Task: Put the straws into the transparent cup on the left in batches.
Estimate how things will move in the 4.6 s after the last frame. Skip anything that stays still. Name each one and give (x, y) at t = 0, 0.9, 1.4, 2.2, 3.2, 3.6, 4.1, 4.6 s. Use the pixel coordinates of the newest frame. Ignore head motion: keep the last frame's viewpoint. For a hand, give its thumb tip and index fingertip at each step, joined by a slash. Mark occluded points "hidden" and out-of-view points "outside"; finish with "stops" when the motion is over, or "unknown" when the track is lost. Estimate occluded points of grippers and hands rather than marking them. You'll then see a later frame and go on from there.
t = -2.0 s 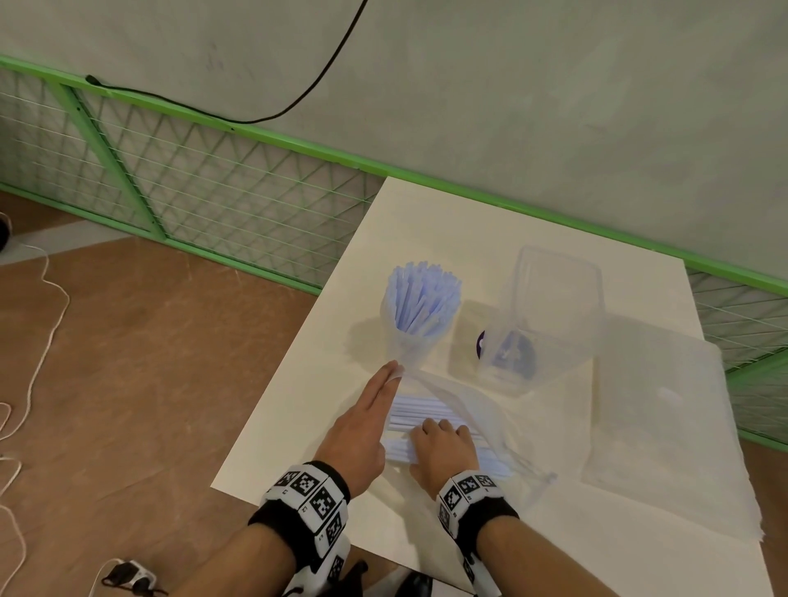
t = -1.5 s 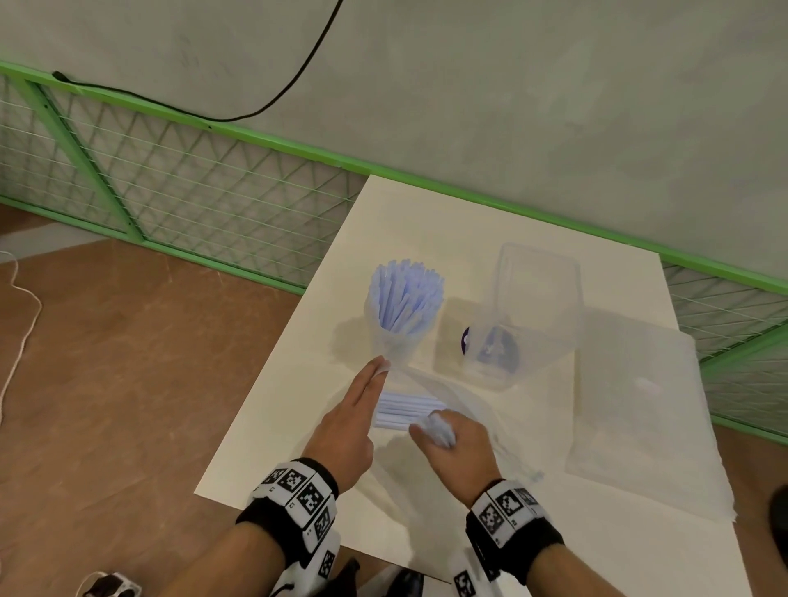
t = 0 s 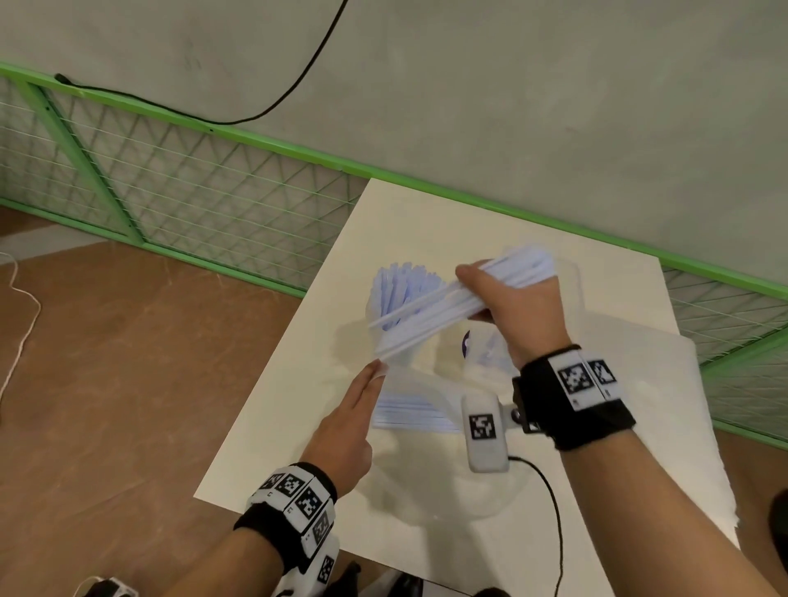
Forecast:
bunch of pale blue straws: (462, 302) (408, 290) hidden hidden hidden hidden hidden hidden
thin clear plastic straw bag: (441, 453) (441, 445) (438, 449) (435, 450) (448, 429) (444, 430) stops
right hand: (461, 273)/(467, 275) (375, 300)/(393, 267) (390, 317)/(398, 274) (386, 282)/(401, 233) (406, 433)/(392, 424) (408, 461)/(401, 438) (399, 429)/(391, 412) (393, 434)/(390, 417)

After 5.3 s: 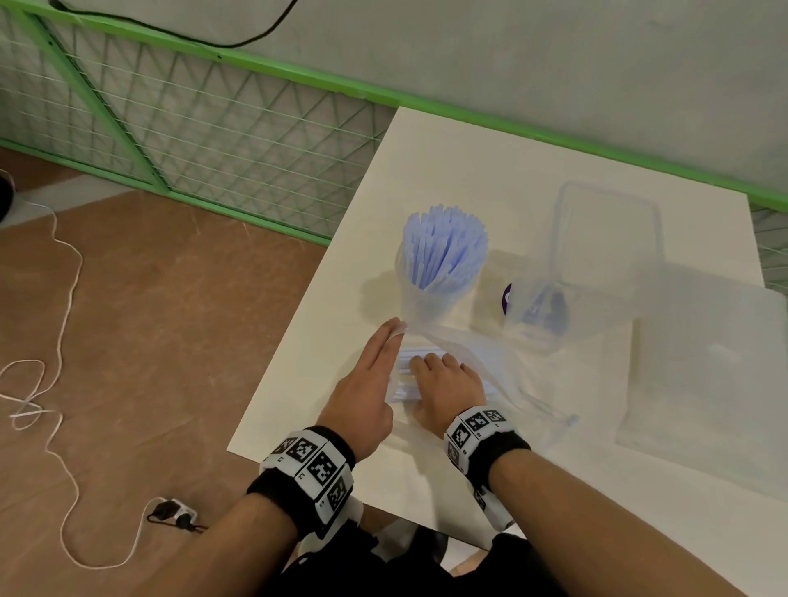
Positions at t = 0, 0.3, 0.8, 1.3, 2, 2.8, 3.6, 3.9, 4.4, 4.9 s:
bunch of pale blue straws: (441, 389) (441, 390) (445, 392) (448, 387) (514, 383) (510, 230) (477, 206) (469, 221) (458, 243) hidden
left hand: (373, 407)/(406, 328) (376, 406)/(407, 325) (378, 402)/(408, 323) (375, 400)/(409, 318) (388, 390)/(412, 308) (383, 386)/(408, 305) (385, 377)/(419, 302) (384, 378)/(417, 304) (388, 380)/(421, 303) (390, 376)/(423, 298)
right hand: (413, 394)/(414, 367) (416, 393)/(412, 363) (408, 395)/(416, 375) (437, 394)/(445, 383) (479, 372)/(501, 398) (499, 195)/(503, 204) (457, 164)/(463, 185) (447, 192)/(455, 209) (422, 260)/(451, 212) (448, 241)/(454, 191)

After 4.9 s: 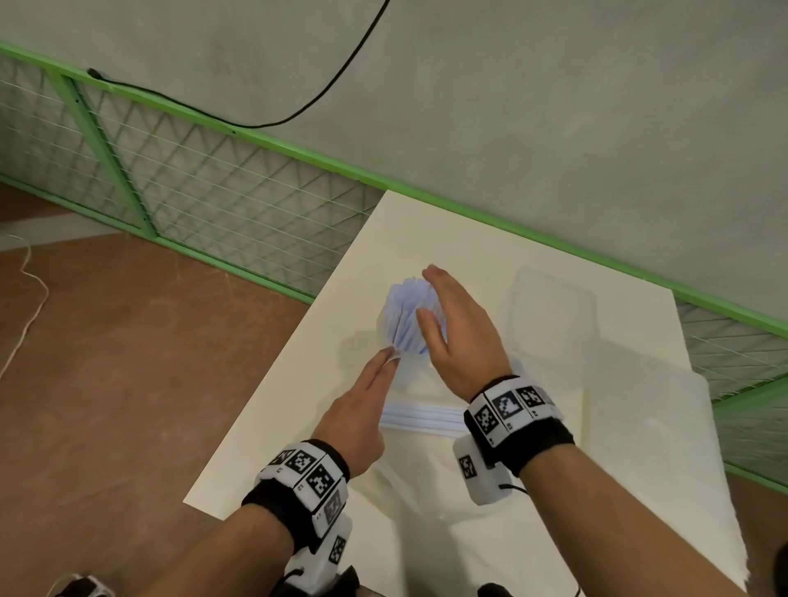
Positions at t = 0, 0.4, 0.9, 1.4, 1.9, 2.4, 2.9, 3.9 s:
bunch of pale blue straws: (427, 418) (427, 418) (427, 418) (427, 418) (447, 440) (429, 430) (477, 433) (544, 428)
thin clear plastic straw bag: (441, 458) (447, 467) (452, 466) (436, 459) (467, 444) (437, 450) (431, 467) (431, 467)
left hand: (362, 429)/(398, 356) (365, 437)/(399, 366) (374, 440)/(398, 365) (368, 439)/(404, 364) (383, 443)/(418, 368) (355, 442)/(391, 364) (375, 473)/(415, 413) (444, 439)/(449, 410)
right hand: (423, 308)/(430, 268) (424, 324)/(416, 290) (395, 344)/(406, 293) (436, 411)/(417, 421) (394, 442)/(392, 414) (409, 419)/(422, 446) (461, 416)/(462, 432) (520, 422)/(522, 428)

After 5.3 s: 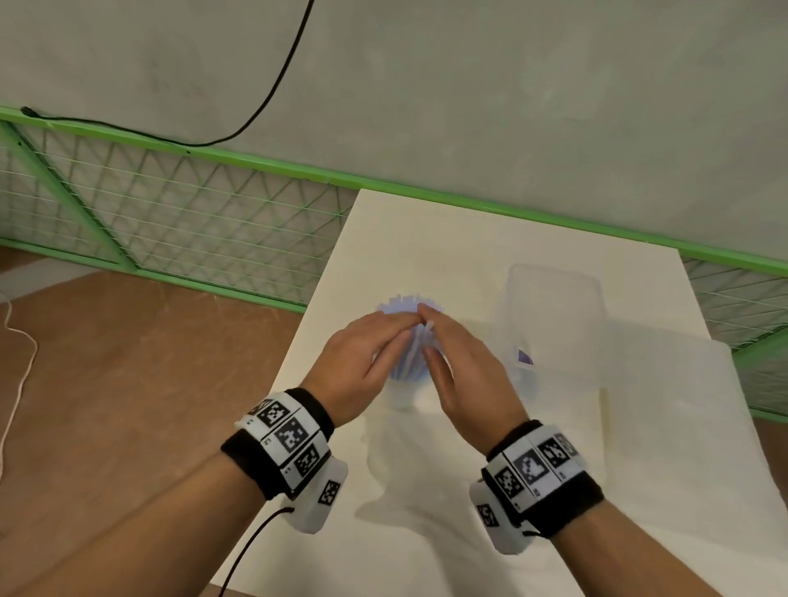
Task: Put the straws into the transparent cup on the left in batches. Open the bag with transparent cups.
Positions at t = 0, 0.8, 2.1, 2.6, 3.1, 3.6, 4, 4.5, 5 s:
left hand: (404, 332)/(431, 315) (383, 385)/(385, 326) (400, 349)/(404, 343) (395, 394)/(399, 337) unknown
right hand: (424, 347)/(420, 308) (423, 368)/(411, 321) (417, 348)/(424, 351) (428, 392)/(420, 349) unknown

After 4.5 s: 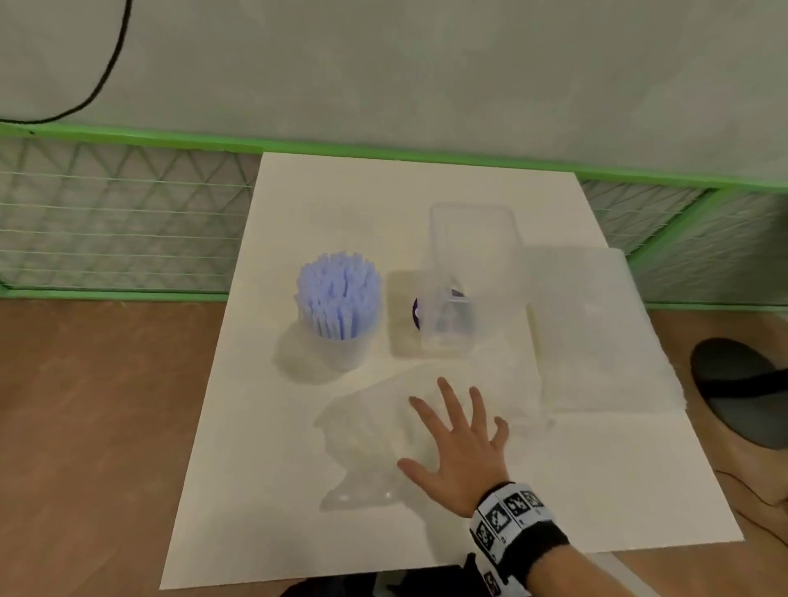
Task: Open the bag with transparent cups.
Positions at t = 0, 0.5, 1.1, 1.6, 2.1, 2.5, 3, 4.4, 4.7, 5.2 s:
thin clear plastic straw bag: (406, 437) (420, 437) (430, 437) stops
translucent bag of transparent cups: (597, 329) (597, 329) hidden hidden hidden hidden hidden (495, 374) (497, 381) (465, 379)

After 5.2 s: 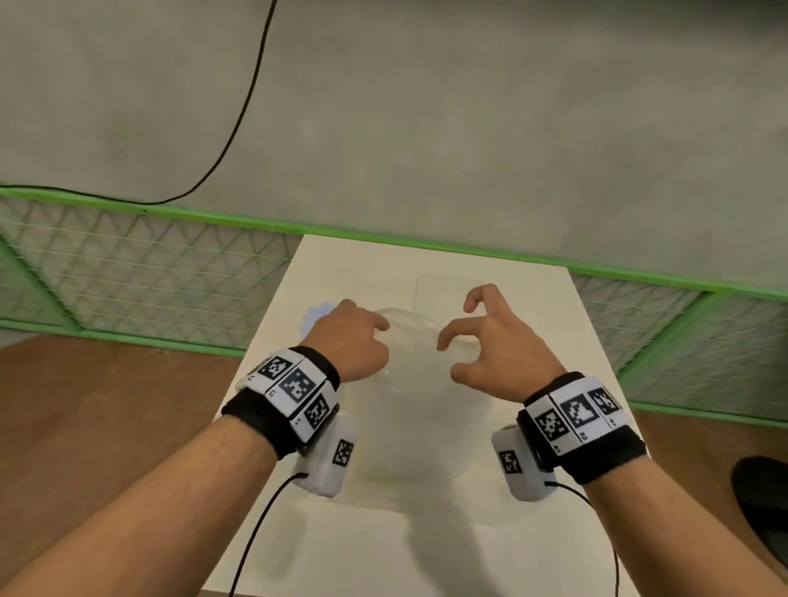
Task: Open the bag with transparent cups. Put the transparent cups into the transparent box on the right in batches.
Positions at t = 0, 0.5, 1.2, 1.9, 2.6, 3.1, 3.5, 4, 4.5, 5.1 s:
translucent bag of transparent cups: (412, 396) (428, 387) (432, 418) (424, 420) (426, 407) (421, 392) (422, 393) (415, 413) (424, 417) (439, 415)
left hand: (370, 347)/(389, 325) (393, 355)/(403, 343) (386, 392)/(405, 399) (375, 442)/(377, 406) (401, 459)/(392, 422) (393, 423)/(392, 417) (394, 431)/(381, 437) (392, 470)/(383, 377) (422, 478)/(395, 388) (429, 473)/(402, 393)
right hand: (451, 368)/(444, 355) (449, 351)/(440, 333) (457, 378)/(458, 391) (472, 418)/(471, 410) (450, 455)/(459, 418) (468, 431)/(454, 421) (446, 444)/(470, 411) (436, 475)/(451, 386) (424, 488)/(439, 402) (428, 490)/(443, 439)

